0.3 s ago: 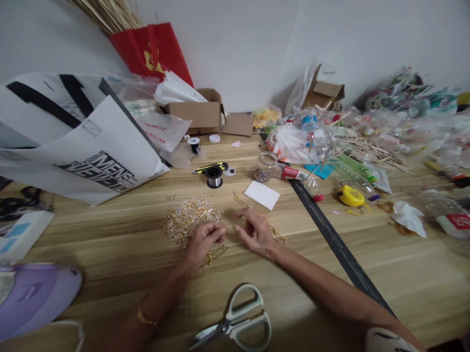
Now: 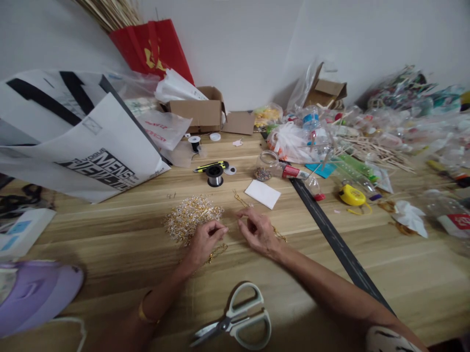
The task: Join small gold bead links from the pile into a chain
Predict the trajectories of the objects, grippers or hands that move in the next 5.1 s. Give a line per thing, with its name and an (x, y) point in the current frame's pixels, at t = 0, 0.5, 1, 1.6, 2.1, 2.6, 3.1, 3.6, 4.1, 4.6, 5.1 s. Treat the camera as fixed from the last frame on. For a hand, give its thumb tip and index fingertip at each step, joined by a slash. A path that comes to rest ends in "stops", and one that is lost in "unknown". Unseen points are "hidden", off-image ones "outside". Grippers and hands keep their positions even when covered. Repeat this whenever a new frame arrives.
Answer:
right hand: (241, 223)/(237, 218) (245, 217)/(241, 213) (232, 230)/(230, 232) (239, 221)/(237, 224) (237, 223)/(236, 225) (235, 229)/(233, 232) stops

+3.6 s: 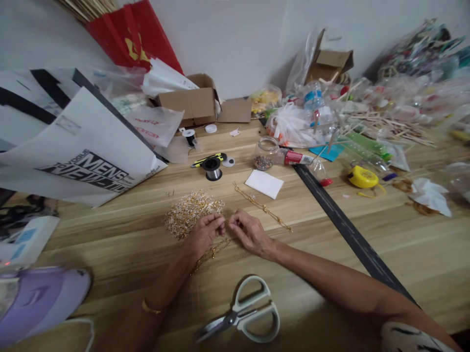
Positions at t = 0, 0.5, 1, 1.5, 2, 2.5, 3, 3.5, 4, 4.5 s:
left hand: (226, 221)/(224, 225) (227, 222)/(225, 225) (226, 222)/(225, 224) (227, 224)/(226, 224) (227, 224)/(226, 227) (228, 225)/(227, 227) (226, 225)/(226, 227) (217, 230)/(220, 233) (214, 236)/(215, 241) (222, 224)/(221, 227)

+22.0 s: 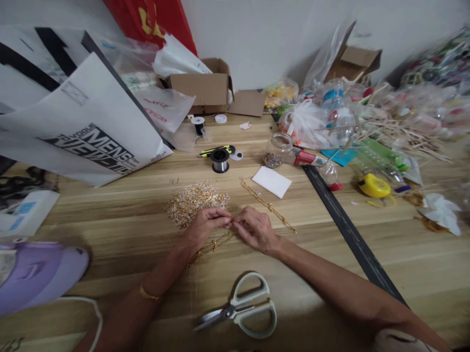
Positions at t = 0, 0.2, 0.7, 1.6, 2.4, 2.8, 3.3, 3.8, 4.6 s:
small gold bead link: (232, 220) (233, 219) (232, 220) (232, 220) (233, 219) (232, 220) (231, 216) (232, 218) (239, 209)
left hand: (232, 221)/(231, 218) (232, 221)/(231, 219) (232, 221)/(232, 218) (232, 222)/(230, 218) (233, 221)/(232, 218) (232, 221)/(232, 219) (230, 217)/(228, 213) (232, 219)/(231, 216) (217, 214)/(220, 215)
right hand: (236, 226)/(235, 226) (236, 226)/(235, 226) (236, 226)/(235, 226) (236, 224)/(234, 225) (235, 224)/(234, 223) (234, 225)/(232, 223) (237, 226)/(238, 223) (235, 225)/(233, 218) (244, 210)/(243, 214)

